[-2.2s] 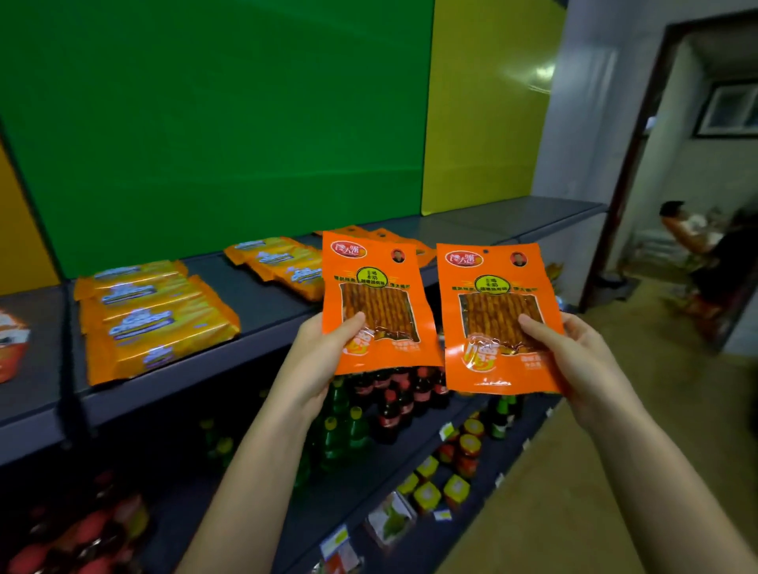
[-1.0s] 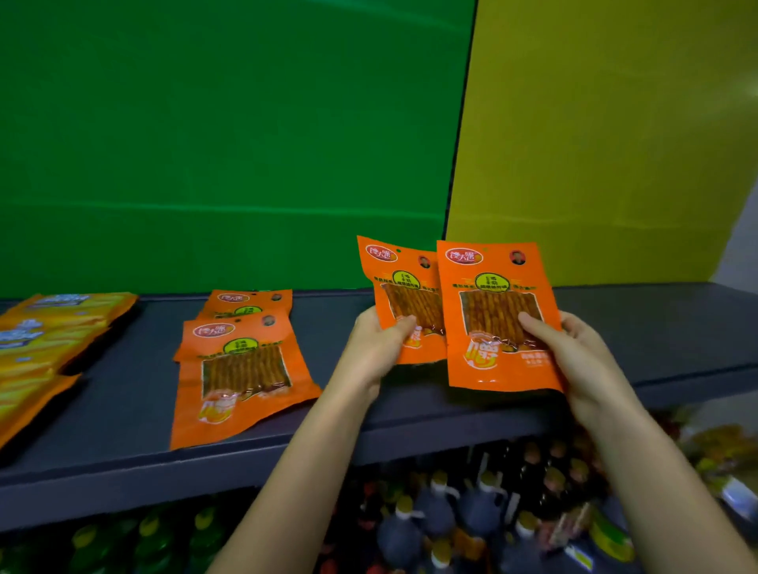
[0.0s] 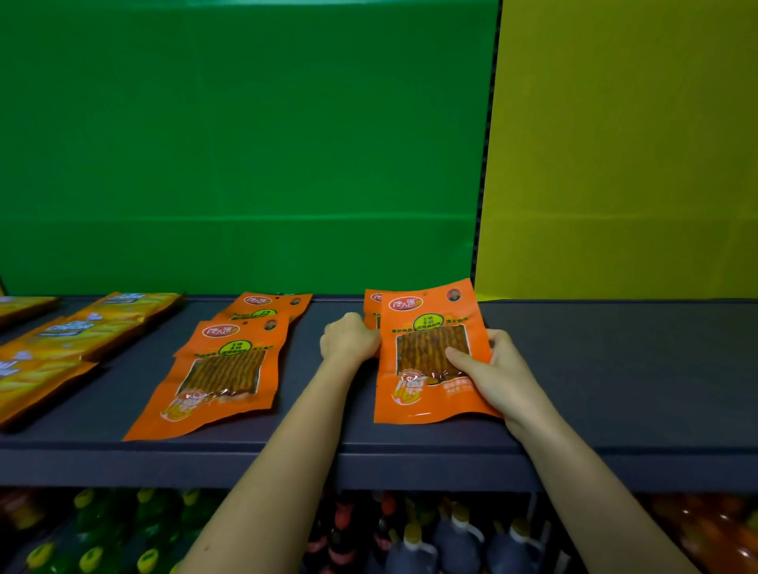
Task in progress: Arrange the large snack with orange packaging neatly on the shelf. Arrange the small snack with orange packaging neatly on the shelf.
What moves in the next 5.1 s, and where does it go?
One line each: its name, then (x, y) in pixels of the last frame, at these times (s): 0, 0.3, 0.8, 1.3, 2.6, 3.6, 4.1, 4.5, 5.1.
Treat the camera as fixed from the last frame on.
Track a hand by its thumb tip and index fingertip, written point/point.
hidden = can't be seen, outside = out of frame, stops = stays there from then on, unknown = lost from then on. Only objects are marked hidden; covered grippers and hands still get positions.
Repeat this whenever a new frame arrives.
large orange snack packet: (374, 310) (394, 308) stops
large orange snack packet: (431, 353) (417, 364) (381, 375) stops
left hand: (377, 328)/(365, 338) (362, 312)/(356, 314) (265, 337)/(256, 333) outside outside outside outside outside outside
right hand: (444, 347)/(464, 332) (433, 356)/(459, 339) (415, 342)/(444, 324) (0, 404)/(2, 375) outside outside outside outside outside

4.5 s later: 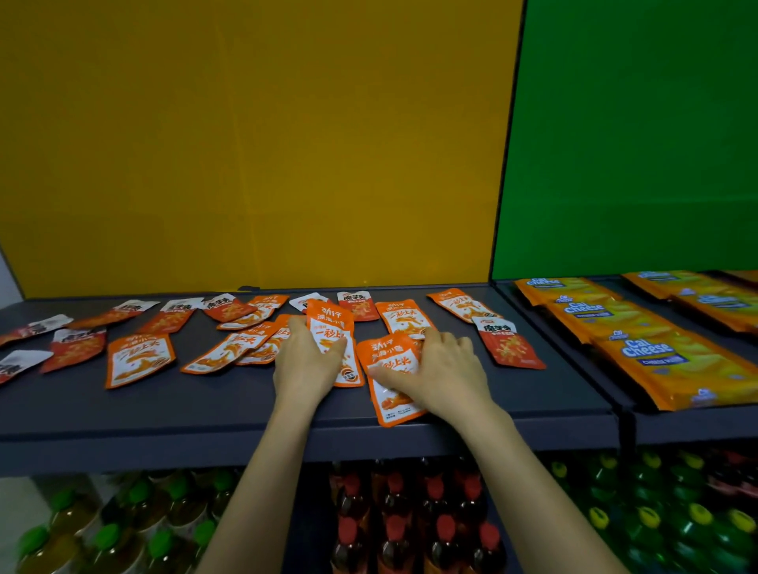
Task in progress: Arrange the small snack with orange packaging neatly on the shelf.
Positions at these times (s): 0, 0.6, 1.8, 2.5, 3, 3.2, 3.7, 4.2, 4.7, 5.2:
small orange and white snack packet: (392, 376) (441, 358) (464, 291) (519, 221) outside outside hidden outside outside outside
small orange and white snack packet: (401, 383) (423, 388) (452, 310) (482, 228) outside outside outside outside outside outside
small orange and white snack packet: (462, 305) (462, 305) (479, 314) (528, 269) outside outside outside outside outside outside
small orange and white snack packet: (334, 343) (363, 328) (407, 320) (399, 276) (592, 335) (753, 416) outside outside outside outside
small orange and white snack packet: (404, 317) (404, 317) (425, 324) (422, 308) (609, 410) outside outside outside outside hidden
left hand: (343, 334)/(313, 323) (375, 322)/(367, 313) (417, 319)/(356, 290) (416, 269)/(402, 262) (627, 328)/(627, 315) outside outside outside outside outside
right hand: (370, 363)/(423, 329) (416, 358)/(450, 317) (446, 299)/(463, 295) (491, 220)/(504, 213) outside outside outside outside outside outside

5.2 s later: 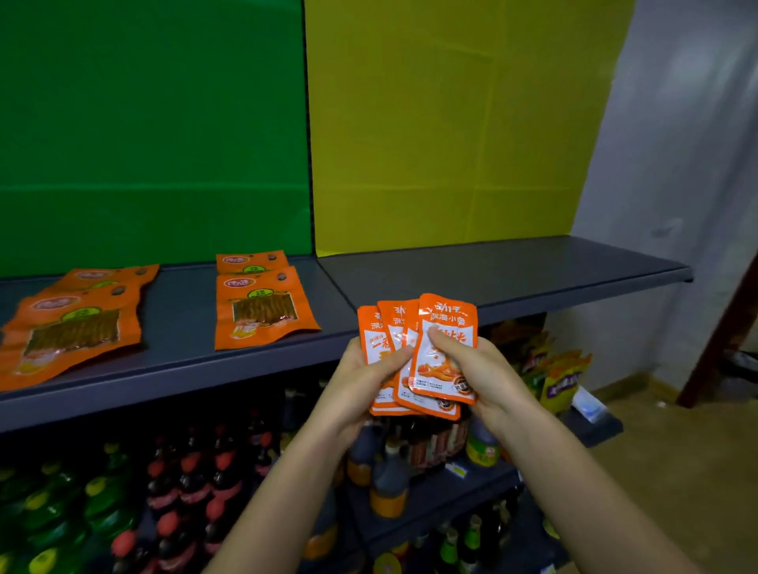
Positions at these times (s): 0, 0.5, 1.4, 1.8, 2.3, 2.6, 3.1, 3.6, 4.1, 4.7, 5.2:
small orange and white snack packet: (444, 348) (406, 259) (349, 264) stops
small orange and white snack packet: (405, 367) (363, 271) (320, 241) (332, 241) (344, 244) (347, 245) (366, 280) stops
small orange and white snack packet: (392, 331) (334, 251) (303, 221) (314, 221) (323, 224) (325, 228) (312, 228) (333, 250) (377, 260) (390, 297) (397, 307)
small orange and white snack packet: (374, 349) (309, 268) (275, 234) (287, 237) (298, 239) (297, 238) (266, 224) (291, 246) (331, 273) (323, 260) (372, 260)
small orange and white snack packet: hidden hidden hidden hidden hidden hidden (293, 268) (313, 291) (314, 281) (297, 249) (347, 249)
left hand: (415, 343)/(414, 337) (352, 263)/(333, 255) (315, 232)/(305, 232) (326, 234)/(321, 232) (338, 236)/(327, 235) (327, 228)/(330, 233) (298, 220)/(306, 225) (322, 240)/(320, 244) (344, 251)/(338, 254) (331, 241)/(326, 242) (377, 243)/(376, 243)
right hand: (425, 328)/(418, 331) (396, 244)/(390, 247) (349, 252)/(362, 254) (351, 234)/(366, 249) (348, 235)/(350, 237) (352, 238)/(354, 241) (368, 267)/(374, 268) (376, 258)/(390, 269) (377, 255)/(385, 262) (389, 284)/(405, 293) (409, 242)/(408, 268)

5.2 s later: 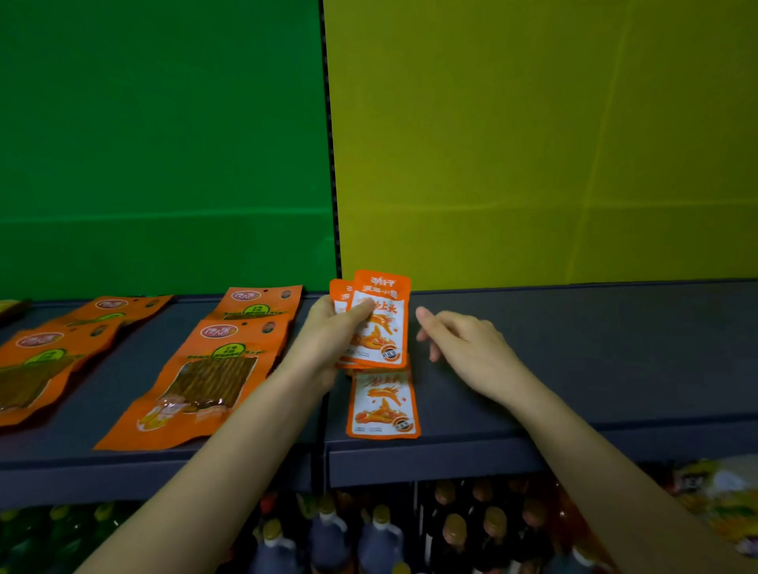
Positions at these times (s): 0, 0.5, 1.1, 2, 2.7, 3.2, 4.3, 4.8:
small orange and white snack packet: (379, 318) (463, 288) (448, 308) (444, 305) (444, 305) (444, 305) hidden hidden
small orange and white snack packet: (341, 302) (407, 322) (440, 349) (471, 350) (461, 344) (461, 344) hidden hidden
left hand: (374, 300)/(373, 300) (407, 303)/(412, 303) (458, 328)/(438, 325) (484, 331)/(450, 327) (433, 313)/(404, 315) outside unknown
right hand: (416, 305)/(419, 343) (477, 286)/(491, 289) (458, 301)/(469, 303) (545, 329)/(548, 333) (517, 332)/(516, 331) (154, 436)/(153, 421) outside outside

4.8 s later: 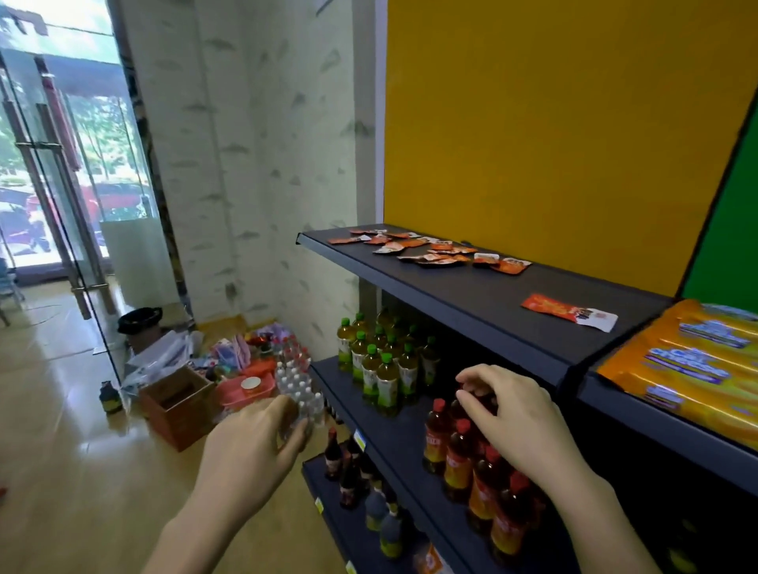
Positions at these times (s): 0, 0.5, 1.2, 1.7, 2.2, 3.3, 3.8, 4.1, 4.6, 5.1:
small orange and white snack packet: hidden (440, 260) (440, 260) (450, 265) (451, 238) (460, 237) (447, 238) (472, 255) (658, 454) hidden
small orange and white snack packet: hidden (453, 253) (453, 253) (453, 253) (453, 253) (454, 249) (441, 242) (467, 257) (622, 419) hidden
small orange and white snack packet: hidden (419, 253) (419, 253) (421, 264) (390, 250) (387, 250) (390, 240) (425, 254) (538, 364) outside
small orange and white snack packet: hidden (389, 248) (389, 248) (389, 248) (398, 256) (399, 245) (406, 229) (442, 242) (572, 359) outside
left hand: (313, 419)/(299, 421) (323, 291)/(320, 299) (422, 245)/(411, 252) (433, 258)/(426, 249) (400, 241)/(390, 235) (394, 246)/(392, 232) (400, 230)/(405, 225) (436, 239)/(442, 235) (562, 351)/(565, 345) outside
right hand: (457, 386)/(451, 375) (415, 290)/(417, 285) (441, 250)/(453, 267) (447, 254)/(465, 262) (450, 238)/(453, 240) (460, 234)/(471, 238) (447, 234)/(459, 235) (476, 253)/(487, 252) (668, 442)/(679, 434) unknown

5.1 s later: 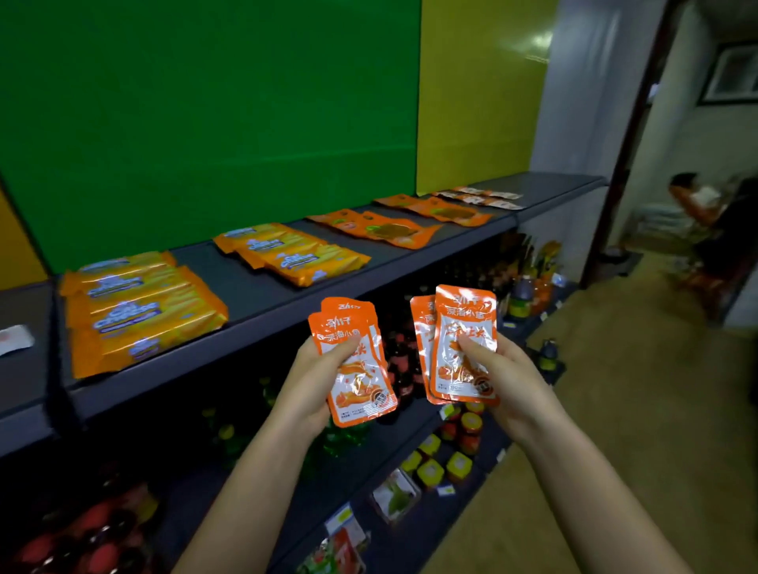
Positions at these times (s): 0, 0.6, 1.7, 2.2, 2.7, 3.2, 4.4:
small orange and white snack packet: (464, 343) (559, 265) (583, 202) (525, 193) stops
small orange and white snack packet: (424, 346) (529, 266) (566, 206) (524, 177) (520, 174) (517, 167) (506, 175)
small orange and white snack packet: (353, 368) (500, 278) (556, 214) (517, 183) (518, 179) (523, 172) (521, 172)
small orange and white snack packet: (370, 331) (509, 255) (553, 187) (516, 159) (516, 157) (525, 161) (516, 159)
left hand: (361, 335)/(365, 331) (506, 256)/(508, 256) (564, 198)/(557, 195) (520, 171)/(517, 168) (519, 167)/(515, 166) stops
right hand: (457, 335)/(446, 330) (553, 259)/(544, 258) (575, 199)/(575, 199) (522, 188)/(519, 192) (523, 178)/(525, 183) (516, 164)/(518, 166) (503, 156)/(501, 172)

